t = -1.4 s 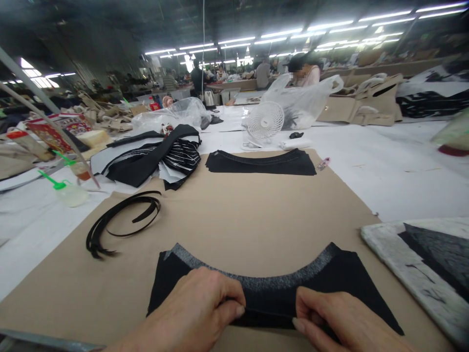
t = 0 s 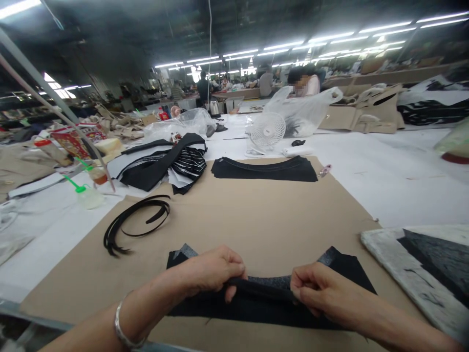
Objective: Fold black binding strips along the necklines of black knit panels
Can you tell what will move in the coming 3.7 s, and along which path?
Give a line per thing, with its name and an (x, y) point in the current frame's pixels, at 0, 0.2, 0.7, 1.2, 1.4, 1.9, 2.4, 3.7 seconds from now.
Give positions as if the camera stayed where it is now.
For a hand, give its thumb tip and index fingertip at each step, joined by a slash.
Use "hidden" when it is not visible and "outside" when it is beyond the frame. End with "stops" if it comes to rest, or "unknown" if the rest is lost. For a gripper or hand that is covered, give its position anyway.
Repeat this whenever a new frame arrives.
left hand: (245, 272)/(245, 289) (250, 272)/(246, 291) (250, 288)/(252, 291) (251, 282)/(253, 287) (251, 281)/(252, 288) (250, 281)/(251, 288) (248, 278)/(250, 289) (246, 280)/(253, 276)
right hand: (301, 301)/(300, 303) (298, 303)/(304, 304) (300, 292)/(306, 305) (297, 286)/(300, 298) (296, 286)/(299, 298) (295, 283)/(299, 296) (294, 283)/(297, 296) (293, 286)/(296, 287)

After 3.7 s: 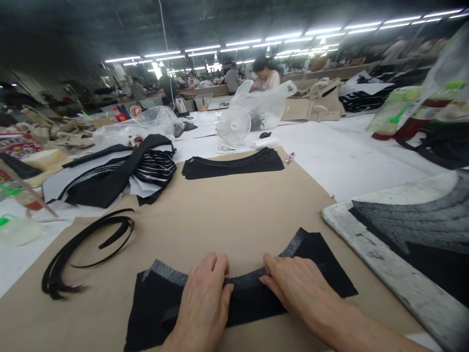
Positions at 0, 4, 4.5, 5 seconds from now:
black binding strip: (247, 285) (259, 281) (247, 287) (226, 290)
right hand: (269, 276)/(271, 276) (312, 245)/(300, 247) unknown

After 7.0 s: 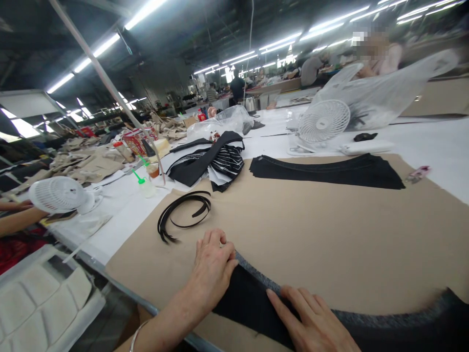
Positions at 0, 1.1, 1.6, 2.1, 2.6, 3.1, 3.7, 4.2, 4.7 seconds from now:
black binding strip: (326, 321) (332, 324) (334, 324) (334, 327) (336, 325) (342, 329) (335, 319) (239, 271) (235, 266)
left hand: (232, 260)/(233, 264) (235, 260)/(236, 261) (234, 259)/(234, 259) (236, 261)/(233, 258) (239, 273)/(231, 256) (239, 280)/(232, 265) (236, 278)/(231, 263) (227, 281)/(226, 263) (227, 261)/(227, 261)

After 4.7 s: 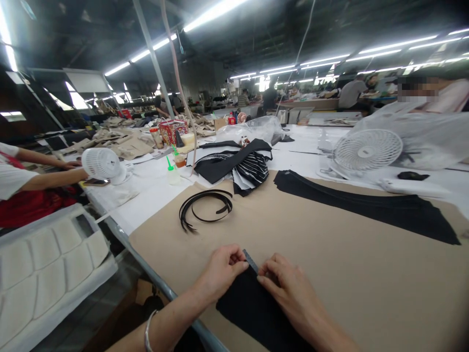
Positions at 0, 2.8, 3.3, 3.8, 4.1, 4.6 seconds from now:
black binding strip: (254, 273) (283, 307) (289, 311) (354, 351) (338, 347) (325, 337)
left hand: (246, 265)/(245, 265) (241, 263)/(244, 267) (250, 267)/(258, 273) (246, 267)/(253, 272) (245, 267)/(260, 250) (248, 263)/(253, 263)

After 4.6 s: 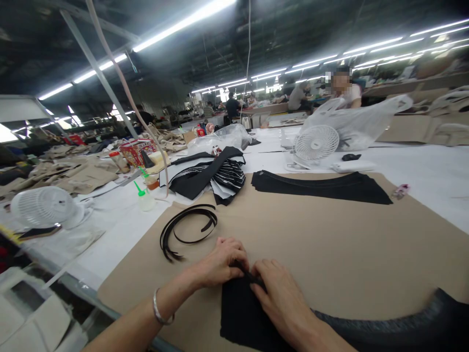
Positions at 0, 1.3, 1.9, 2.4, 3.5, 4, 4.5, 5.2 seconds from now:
black binding strip: (326, 326) (321, 323) (316, 322) (315, 320) (319, 320) stops
left hand: (243, 275)/(248, 274) (225, 268)/(241, 274) (228, 279)/(241, 276) (229, 279)/(240, 274) (232, 258)/(240, 262) (227, 257)/(240, 259) (231, 260)/(236, 266) (232, 266)/(236, 268)
right hand: (259, 284)/(252, 281) (265, 293)/(248, 283) (260, 286)/(241, 269) (260, 287)/(240, 270) (255, 290)/(245, 276) stops

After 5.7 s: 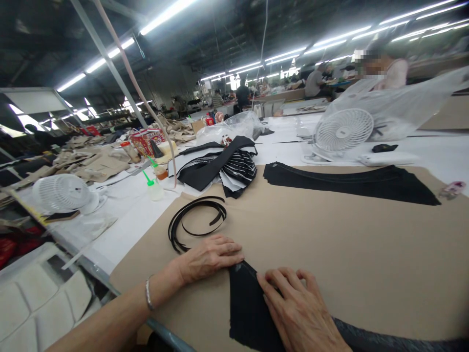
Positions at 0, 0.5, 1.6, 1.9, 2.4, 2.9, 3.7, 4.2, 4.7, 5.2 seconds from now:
black binding strip: (348, 336) (351, 339) (354, 341) (359, 346) (363, 345) (361, 343) (361, 345) (359, 343) (369, 349) (370, 349)
left hand: (232, 262)/(244, 262) (241, 267)/(257, 274) (244, 282)/(258, 274) (242, 274)/(259, 272) (243, 276)/(258, 275) (271, 297)/(285, 300) (274, 298)/(293, 308) (266, 331)/(294, 310) (268, 333)/(295, 309) (280, 317)/(298, 304)
right hand: (271, 296)/(258, 280) (269, 297)/(259, 281) (272, 298)/(258, 280) (279, 301)/(263, 278) (289, 308)/(276, 286) (303, 310)/(295, 305) (311, 317)/(299, 313) (311, 324)/(298, 322) (312, 327)/(297, 321) (317, 331)/(311, 323)

